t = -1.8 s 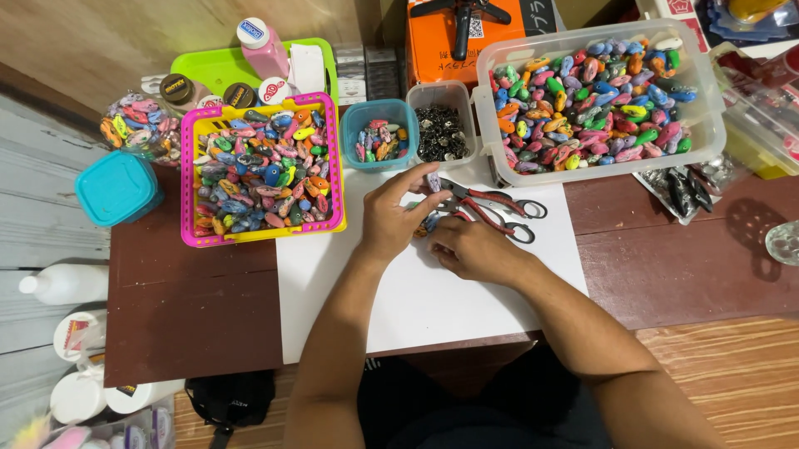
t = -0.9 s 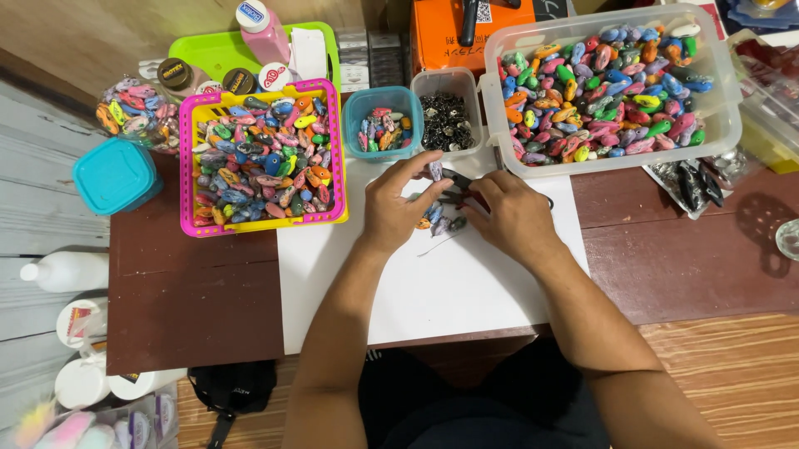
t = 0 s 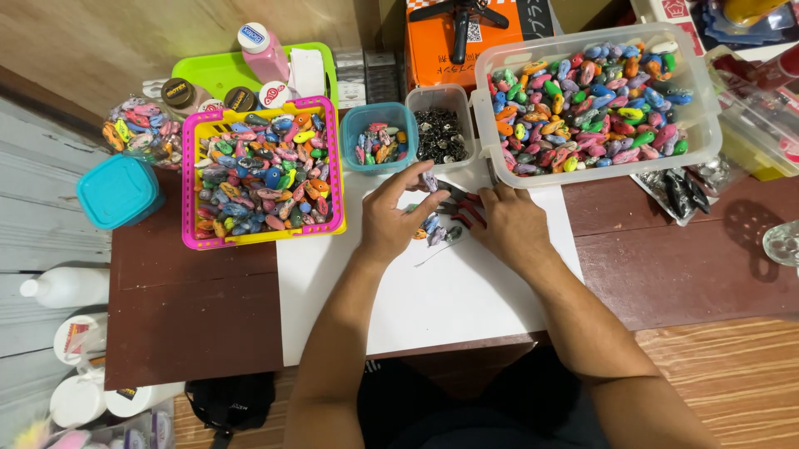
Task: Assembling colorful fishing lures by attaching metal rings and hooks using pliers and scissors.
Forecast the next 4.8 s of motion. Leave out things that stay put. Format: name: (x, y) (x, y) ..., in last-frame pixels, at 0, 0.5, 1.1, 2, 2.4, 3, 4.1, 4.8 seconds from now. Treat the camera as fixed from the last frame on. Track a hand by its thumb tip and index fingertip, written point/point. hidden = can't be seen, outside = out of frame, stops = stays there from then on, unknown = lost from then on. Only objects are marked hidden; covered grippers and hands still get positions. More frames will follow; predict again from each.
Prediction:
lavender patterned lure body: (429, 181) (417, 180) (419, 182) (428, 184) (432, 186) (445, 192) (451, 192) (453, 193)
red-handled long-nose pliers: (467, 196) (451, 210) (469, 181) (471, 189) (470, 192) (513, 192) (511, 186) (506, 190)
left hand: (445, 195)/(430, 162) (435, 186)/(419, 164) (436, 187)/(423, 166) (441, 192)/(432, 166) (445, 193)/(436, 167) (459, 200)/(453, 173) (468, 201)/(455, 181) (469, 204)/(456, 183)
right hand: (479, 227)/(484, 195) (464, 232)/(461, 211) (466, 205)/(465, 202) (463, 199)/(463, 208) (467, 202)/(470, 208) (530, 194)/(531, 171) (539, 183)/(540, 170) (531, 191)/(535, 171)

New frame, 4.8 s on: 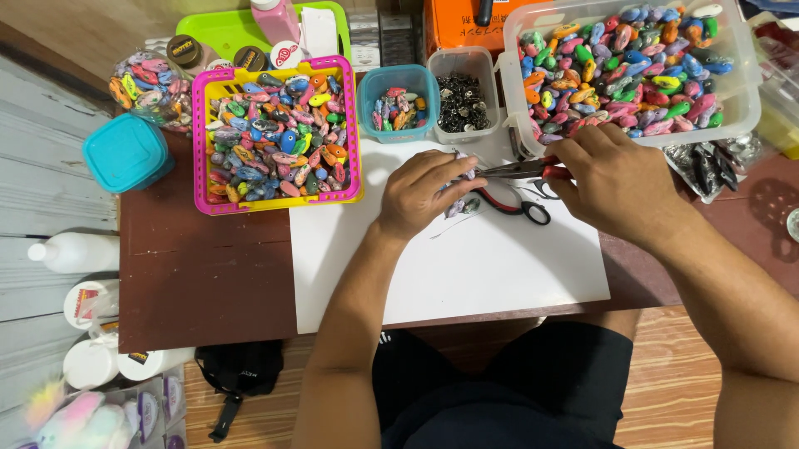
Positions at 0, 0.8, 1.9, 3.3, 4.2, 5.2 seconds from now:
lavender patterned lure body: (468, 171) (466, 168) (464, 162) hidden (452, 155) (466, 162)
red-handled long-nose pliers: (532, 168) (530, 170) (525, 164) (485, 170) (486, 165) hidden
left hand: (484, 183)/(472, 160) (485, 186)/(471, 166) (483, 181)/(470, 160) (426, 136)/(436, 113) (453, 155)/(457, 141) (469, 166)/(472, 154)
right hand: (547, 171)/(553, 150) (542, 168)/(559, 152) (542, 159)/(545, 140) (504, 200)/(507, 168) (498, 188)/(504, 158) (483, 164)/(472, 150)

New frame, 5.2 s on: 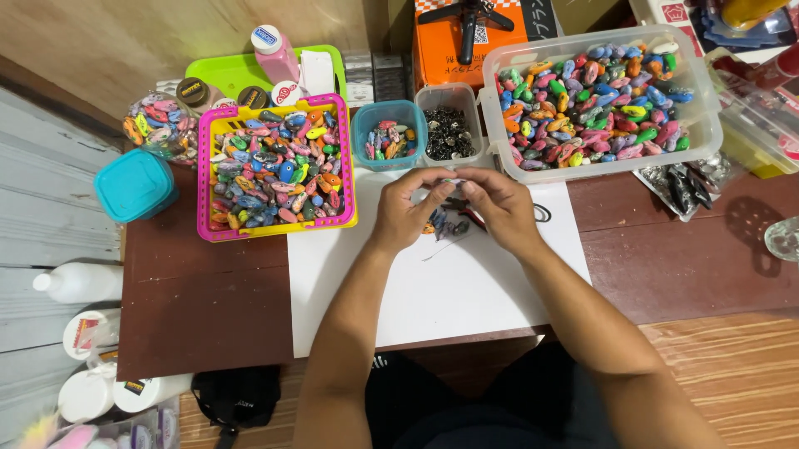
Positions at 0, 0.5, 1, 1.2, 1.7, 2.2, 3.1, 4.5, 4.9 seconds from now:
lavender patterned lure body: (451, 182) (455, 190) (455, 190) (455, 190) (457, 189) (459, 193) stops
right hand: (467, 184)/(456, 172) (467, 193)/(460, 184) (462, 194)/(462, 181) (467, 194)/(464, 181) (468, 196)/(465, 183) (459, 201)/(461, 180) stops

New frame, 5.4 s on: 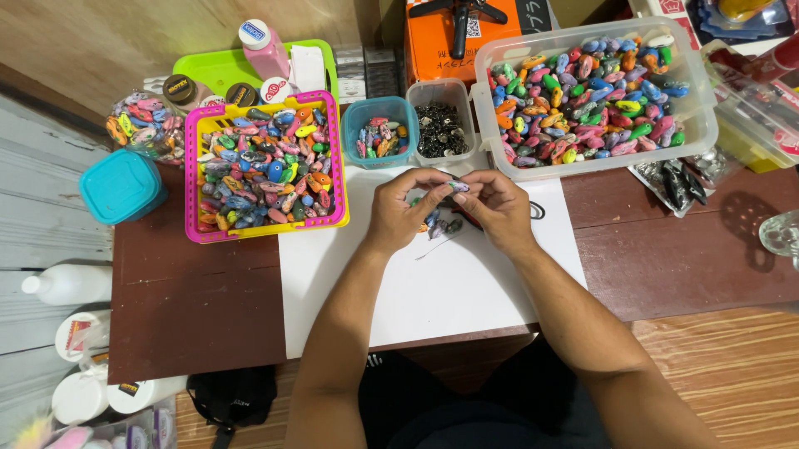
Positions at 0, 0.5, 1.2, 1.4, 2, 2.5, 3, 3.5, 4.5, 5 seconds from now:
lavender patterned lure body: (458, 186) (456, 186) (458, 187) (458, 187) (457, 185) (456, 184) (455, 180) (453, 182) stops
left hand: (449, 188)/(447, 178) (449, 188)/(447, 179) (450, 187)/(448, 179) (449, 187)/(447, 178) (447, 186)/(445, 177) (448, 187)/(446, 178) (445, 182)/(449, 167) (442, 182)/(449, 168) (453, 197)/(435, 153) (455, 197)/(444, 167)

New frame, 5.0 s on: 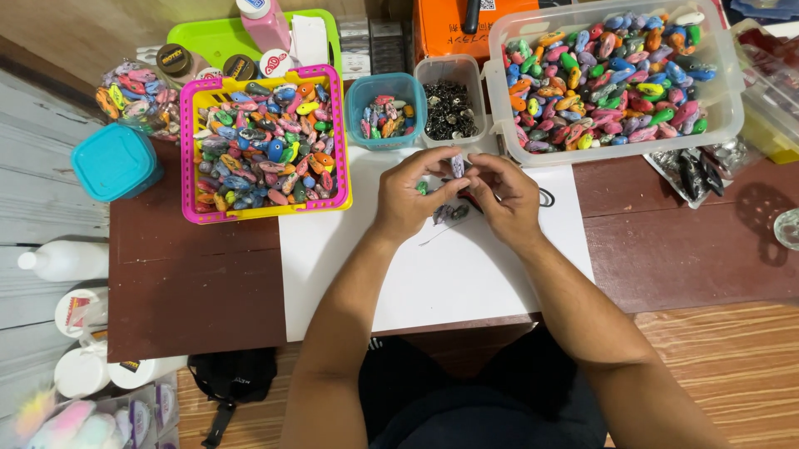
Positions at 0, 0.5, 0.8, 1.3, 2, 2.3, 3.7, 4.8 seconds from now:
left hand: (466, 182)/(456, 149) (463, 182)/(448, 135) (462, 182)/(447, 135) (463, 179)/(449, 136) (463, 179)/(445, 131) (465, 178)/(460, 146) (464, 185)/(467, 158) (463, 184)/(453, 181)

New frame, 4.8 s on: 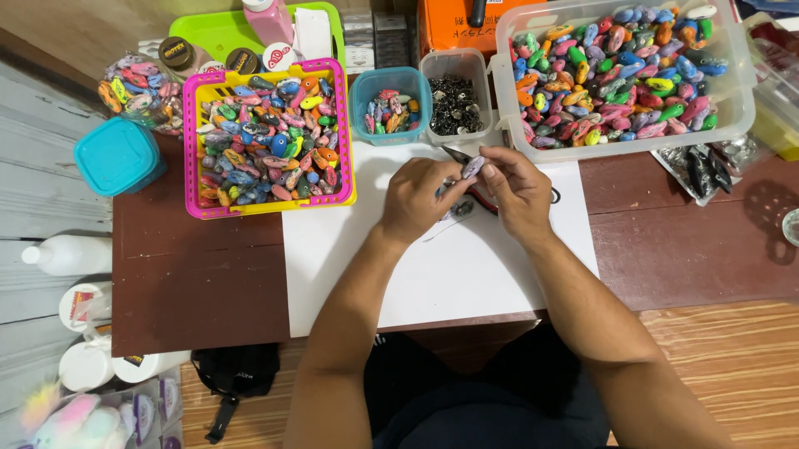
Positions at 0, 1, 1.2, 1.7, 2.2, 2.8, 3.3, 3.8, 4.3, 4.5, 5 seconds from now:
lavender patterned lure body: (473, 167) (475, 174) (474, 173) (466, 167) (452, 151) (443, 147) (439, 145) (439, 146) (440, 153) (438, 168) hidden
left hand: (470, 174)/(460, 171) (477, 184)/(471, 151) (476, 183)/(471, 148) (474, 176)/(479, 147) (457, 165)/(438, 120) (451, 164)/(439, 129) (458, 167)/(435, 121) (452, 164)/(435, 121) (430, 150)/(441, 129) (439, 156)/(443, 148) (436, 161)/(413, 184)

